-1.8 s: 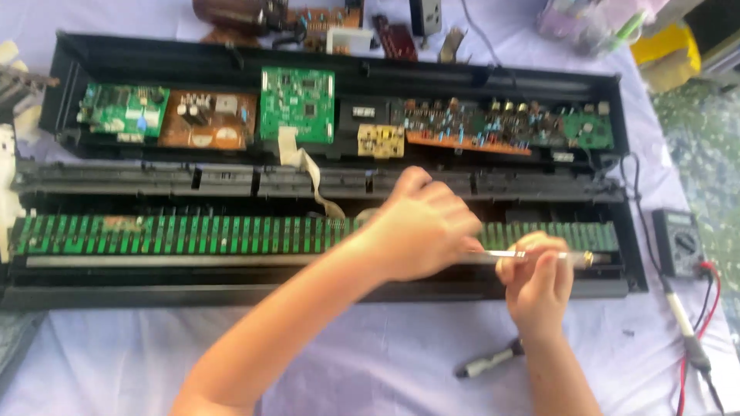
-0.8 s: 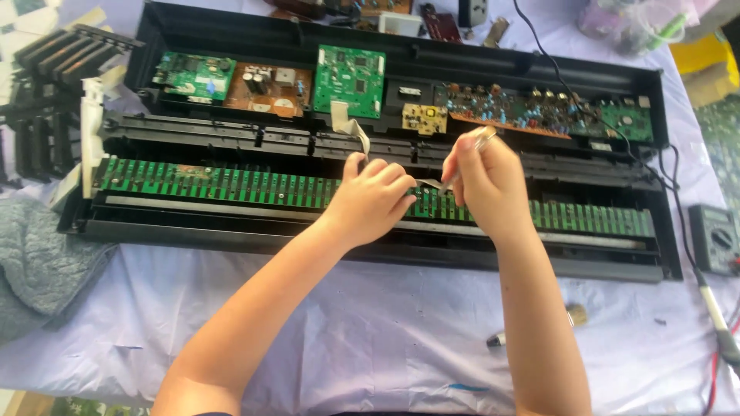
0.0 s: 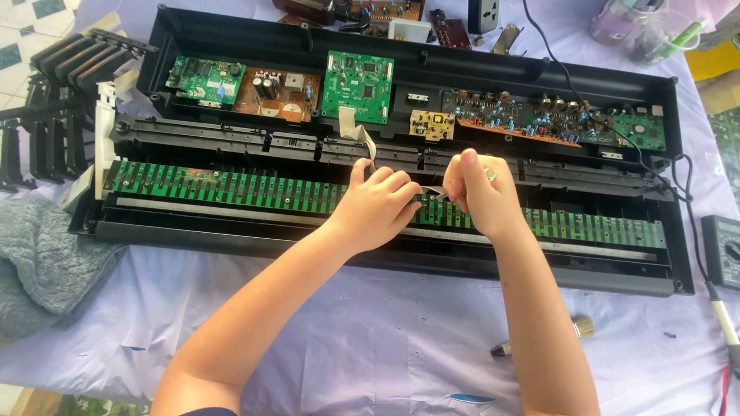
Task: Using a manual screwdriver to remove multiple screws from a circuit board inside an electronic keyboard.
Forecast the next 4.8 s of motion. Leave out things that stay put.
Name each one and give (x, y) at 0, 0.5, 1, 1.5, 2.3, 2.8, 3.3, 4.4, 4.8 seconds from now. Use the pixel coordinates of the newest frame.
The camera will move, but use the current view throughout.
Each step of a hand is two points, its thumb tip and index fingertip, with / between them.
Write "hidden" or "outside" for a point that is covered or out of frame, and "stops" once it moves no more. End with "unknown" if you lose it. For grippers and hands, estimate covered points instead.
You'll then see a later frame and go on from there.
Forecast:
clear-handled tester screwdriver: (486, 176) (490, 168) (466, 182) (441, 195) hidden hidden hidden hidden hidden
right hand: (466, 149)/(454, 200) (472, 141)/(453, 191) (469, 145)/(440, 184) (473, 144)/(442, 190) (474, 145)/(467, 177) (484, 133)/(486, 171) (451, 132)/(461, 169) (460, 133)/(430, 157) (482, 131)/(447, 150)

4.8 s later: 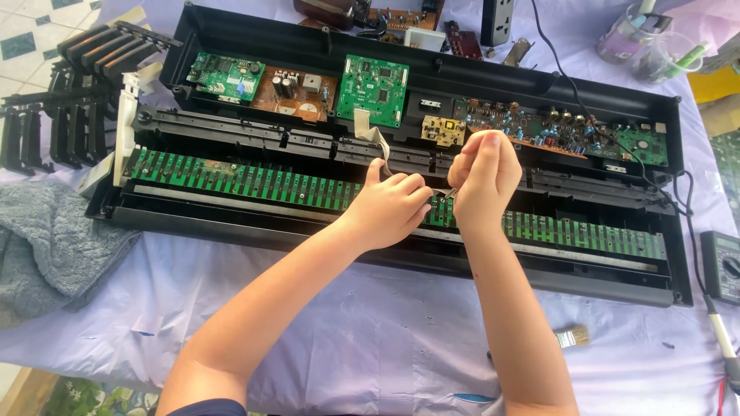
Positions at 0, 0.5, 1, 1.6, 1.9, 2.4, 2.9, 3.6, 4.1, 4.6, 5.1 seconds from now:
clear-handled tester screwdriver: hidden hidden hidden hidden hidden (459, 188) (451, 166) (448, 178) (466, 187) (473, 183) (470, 178)
left hand: (425, 205)/(421, 200) (425, 204)/(421, 199) (424, 203)/(420, 199) (427, 204)/(423, 196) (427, 204)/(421, 197) (450, 199)/(444, 199) (452, 201)/(452, 201) (453, 203)/(444, 202) (456, 198)/(464, 193) (457, 198)/(463, 195) (456, 197)/(456, 195)
right hand: (499, 135)/(464, 152) (441, 158)/(446, 197) (492, 122)/(487, 174) (521, 125)/(509, 176) (506, 123)/(507, 173) (468, 140)/(479, 182) (456, 155)/(471, 174) (449, 169)/(465, 174) (468, 183)/(480, 169) (472, 187)/(484, 166) (473, 175)/(487, 164)

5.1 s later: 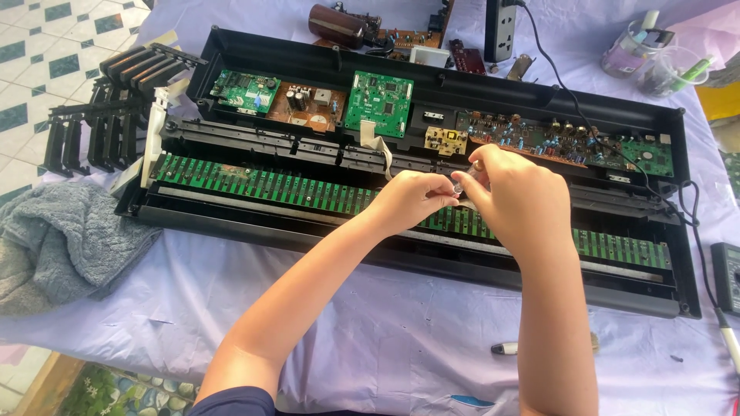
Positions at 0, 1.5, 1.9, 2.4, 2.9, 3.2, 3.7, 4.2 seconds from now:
right hand: (464, 177)/(478, 167) (466, 182)/(470, 172) (472, 184)/(459, 168) (465, 193)/(465, 160) (474, 188)/(462, 164) (466, 181)/(453, 144) (471, 179)/(460, 164) (468, 186)/(457, 160)

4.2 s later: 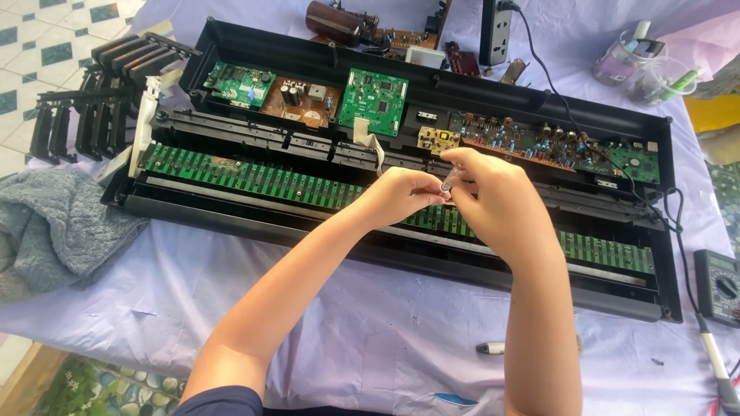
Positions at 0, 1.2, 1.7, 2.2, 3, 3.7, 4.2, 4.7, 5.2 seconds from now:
right hand: (455, 183)/(444, 156) (444, 171)/(454, 162) (446, 182)/(442, 175) (436, 185)/(446, 178) (451, 183)/(441, 160) (447, 179)/(437, 155) (448, 179)/(439, 159) (449, 180)/(436, 159) (447, 181)/(432, 146)

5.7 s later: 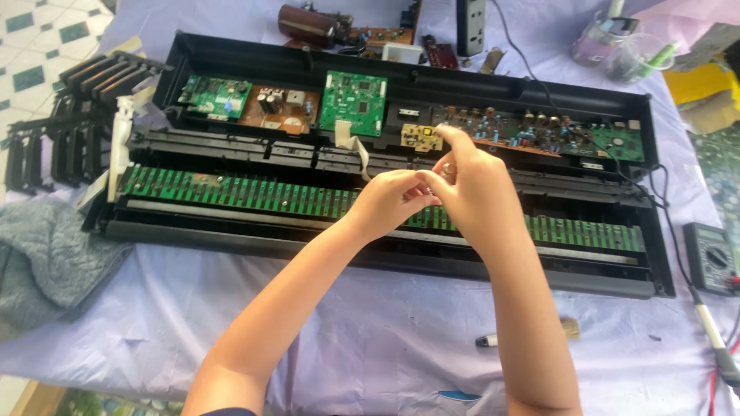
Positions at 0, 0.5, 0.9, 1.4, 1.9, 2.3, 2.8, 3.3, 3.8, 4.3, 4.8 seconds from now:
clear-handled tester screwdriver: (443, 174) (437, 174) (425, 174) (414, 168) (389, 150) (386, 147) (390, 147) (391, 148) (393, 147) (414, 157) (376, 124)
left hand: (434, 199)/(429, 195) (425, 198)/(431, 194) (438, 199)/(433, 195) (434, 189)/(432, 186) (417, 168)/(411, 165) (413, 164)/(406, 164) (413, 166)/(408, 165) (414, 166)/(407, 165) (415, 171)/(409, 176) (421, 186)/(410, 192) (398, 159)/(398, 168)
right hand: (427, 179)/(436, 132) (423, 213)/(440, 124) (418, 228)/(434, 215) (423, 204)/(430, 207) (426, 206)/(426, 201) (427, 205)/(421, 201) (425, 205)/(413, 196) (424, 201)/(418, 208) (639, 275)/(627, 284) (666, 349)/(661, 333) (665, 347)/(668, 338)

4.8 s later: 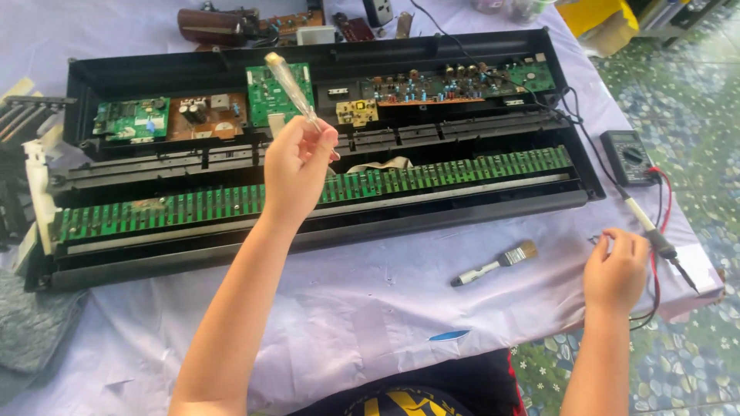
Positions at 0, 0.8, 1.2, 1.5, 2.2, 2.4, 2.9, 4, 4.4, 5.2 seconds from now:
clear-handled tester screwdriver: (301, 102) (213, 143) (216, 142) (217, 143) (218, 142) (219, 141) (232, 140) (313, 139) (217, 149) (211, 167)
long green key-contact circuit board: (457, 173) (455, 174) (483, 156) (488, 147) (482, 147) (484, 156) (460, 166) stops
left hand: (332, 131)/(334, 140) (239, 158)/(248, 161) (242, 159)/(250, 161) (244, 159)/(252, 161) (244, 159)/(252, 161) (245, 159)/(253, 161) (261, 167)/(266, 160) (181, 195)/(196, 177) (182, 207)/(205, 195) (188, 202)/(205, 195)
right hand: (606, 241)/(607, 233) (442, 186)/(436, 163) (447, 157)/(437, 151) (449, 140)/(450, 137) (460, 156)/(460, 163) (455, 174)/(454, 170) (354, 181)/(348, 164) (305, 153)/(301, 144) (208, 153)/(199, 148) (203, 177)/(196, 171)

